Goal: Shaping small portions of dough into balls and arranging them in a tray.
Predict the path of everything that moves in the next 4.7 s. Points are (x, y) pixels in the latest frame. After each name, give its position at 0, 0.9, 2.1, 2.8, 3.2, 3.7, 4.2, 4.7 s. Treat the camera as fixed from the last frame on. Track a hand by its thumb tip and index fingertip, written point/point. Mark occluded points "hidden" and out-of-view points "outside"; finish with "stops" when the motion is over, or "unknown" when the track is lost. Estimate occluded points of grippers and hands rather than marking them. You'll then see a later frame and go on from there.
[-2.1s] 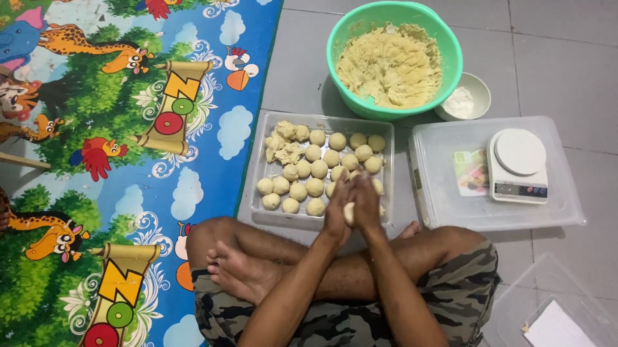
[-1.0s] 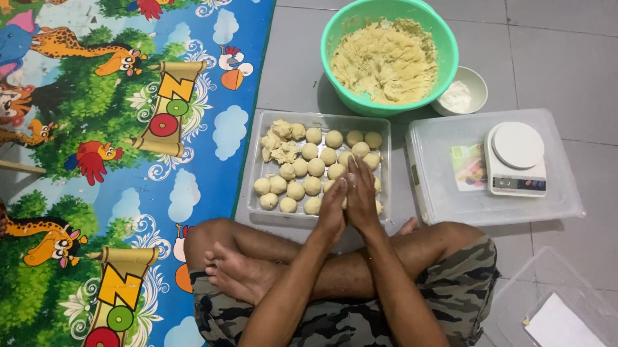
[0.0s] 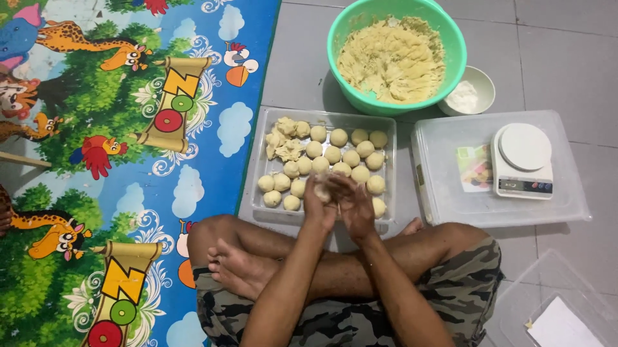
pale dough ball: (323, 193) hidden (331, 190) (323, 196) (338, 199) (357, 203) (377, 206) hidden
left hand: (311, 176)/(323, 174) (280, 181)/(299, 165) (315, 171)/(333, 168) (296, 171)/(298, 158) (358, 196)/(363, 175) (297, 173)/(302, 165) (384, 210)/(390, 187) (304, 173)/(327, 169)
right hand: (362, 184)/(337, 175) (309, 213)/(304, 189) (349, 177)/(348, 170) (325, 191)/(318, 187) (366, 171)/(370, 155) (320, 209)/(311, 178) (417, 176)/(388, 167) (318, 195)/(310, 181)

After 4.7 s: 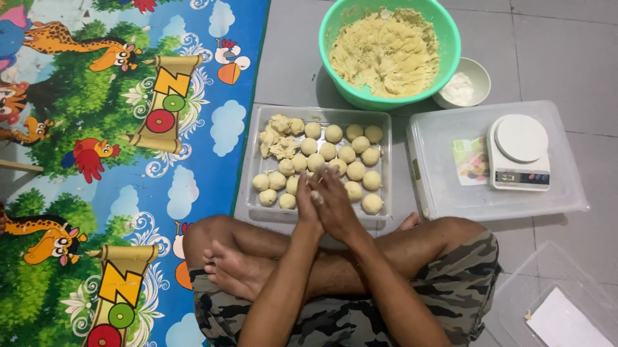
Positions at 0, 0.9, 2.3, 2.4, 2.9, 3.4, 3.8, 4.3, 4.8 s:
pale dough ball: hidden hidden (353, 191) (360, 190) (318, 198) (364, 187) (320, 191) (361, 195) (345, 192)
left hand: (299, 173)/(322, 167) (299, 170)/(326, 163) (341, 184)/(357, 175) (347, 182)/(365, 170) (300, 170)/(313, 160) (352, 190)/(364, 173) (303, 172)/(311, 162) (362, 199)/(367, 173) (366, 192)/(373, 175)
right hand: (313, 195)/(305, 180) (323, 191)/(314, 185) (358, 166)/(360, 162) (374, 161)/(367, 158) (312, 196)/(310, 177) (378, 162)/(371, 155) (330, 186)/(321, 171) (385, 165)/(378, 152) (324, 193)/(314, 171)

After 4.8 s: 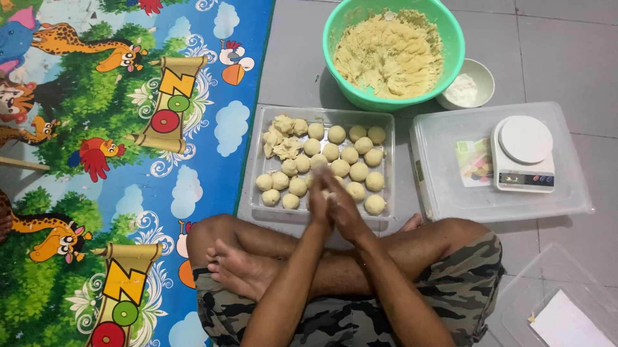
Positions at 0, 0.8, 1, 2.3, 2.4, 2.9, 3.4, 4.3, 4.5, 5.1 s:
pale dough ball: (348, 193) (326, 188) (330, 190) hidden hidden (366, 195) hidden hidden hidden hidden
left hand: (369, 193)/(377, 176) (310, 167)/(298, 158) (319, 170)/(327, 163) (356, 186)/(349, 159) (346, 178)/(336, 155) (372, 199)/(376, 175) (315, 171)/(320, 161) (333, 188)/(340, 167) (356, 197)/(366, 185) (318, 172)/(313, 158)
right hand: (327, 193)/(317, 171) (330, 189)/(316, 190) (334, 182)/(323, 169) (366, 168)/(356, 160) (366, 170)/(354, 158) (395, 169)/(389, 146) (339, 193)/(336, 160) (366, 176)/(376, 152) (350, 186)/(369, 154) (330, 184)/(317, 182)

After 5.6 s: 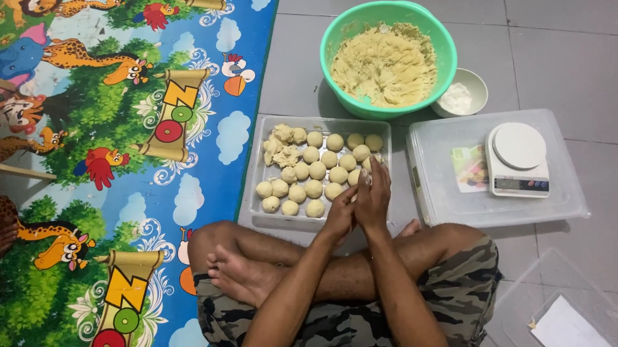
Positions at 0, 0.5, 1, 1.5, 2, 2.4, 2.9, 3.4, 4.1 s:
pale dough ball: (354, 198) (354, 198) (353, 198) (350, 200) (348, 202) (346, 204) (344, 206) (342, 207) (331, 194)
left hand: (361, 204)/(362, 185) (345, 190)/(359, 177) (361, 199)/(362, 185) (337, 184)/(358, 177) (351, 191)/(362, 197) (345, 183)/(348, 191) (334, 187)/(344, 195) (337, 188)/(333, 168) (314, 180)/(329, 173)
right hand: (362, 175)/(369, 159) (314, 206)/(319, 171) (360, 175)/(375, 156) (348, 183)/(350, 166) (355, 192)/(363, 153) (354, 176)/(365, 158) (334, 187)/(340, 167) (346, 180)/(349, 163) (337, 185)/(333, 187)

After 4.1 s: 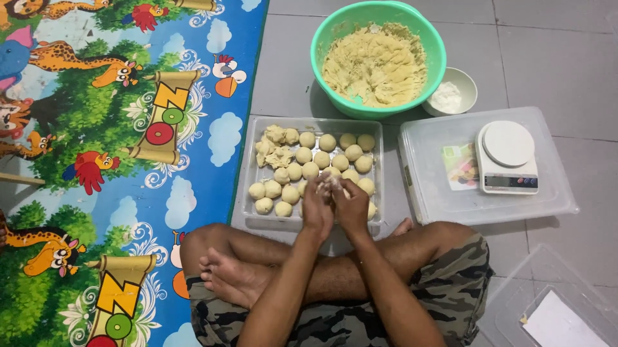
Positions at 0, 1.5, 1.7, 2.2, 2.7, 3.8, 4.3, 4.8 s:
pale dough ball: (326, 194) hidden hidden hidden (347, 205) hidden (351, 213) hidden
left hand: (309, 180)/(324, 173) (332, 188)/(326, 169) (339, 194)/(331, 170) (313, 182)/(312, 165) (347, 192)/(359, 180) (298, 181)/(313, 163) (351, 208)/(362, 187) (334, 185)/(327, 167)
right hand: (333, 185)/(328, 186) (306, 201)/(306, 180) (333, 185)/(339, 164) (355, 175)/(357, 159) (364, 177)/(363, 157) (326, 191)/(327, 170) (373, 175)/(374, 155) (348, 183)/(331, 183)

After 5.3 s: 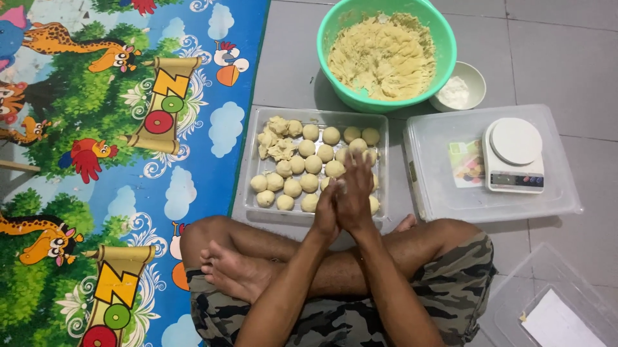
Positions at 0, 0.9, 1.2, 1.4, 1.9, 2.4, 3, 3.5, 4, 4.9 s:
pale dough ball: hidden (319, 194) (325, 195) (328, 196) (336, 197) (344, 198) hidden hidden hidden hidden
left hand: (332, 184)/(347, 178) (310, 172)/(327, 174) (320, 173)/(335, 168) (347, 189)/(355, 173) (311, 163)/(327, 154) (346, 183)/(347, 184) (272, 172)/(276, 164) (266, 158)/(269, 152) (284, 152)/(282, 148) (277, 149)/(278, 143)
right hand: (336, 181)/(345, 154) (310, 218)/(312, 173) (315, 199)/(316, 166) (359, 173)/(352, 153) (332, 187)/(322, 165) (405, 165)/(391, 152) (376, 165)/(365, 161) (373, 166)/(362, 163) (365, 166)/(355, 164) (356, 169)/(347, 167)

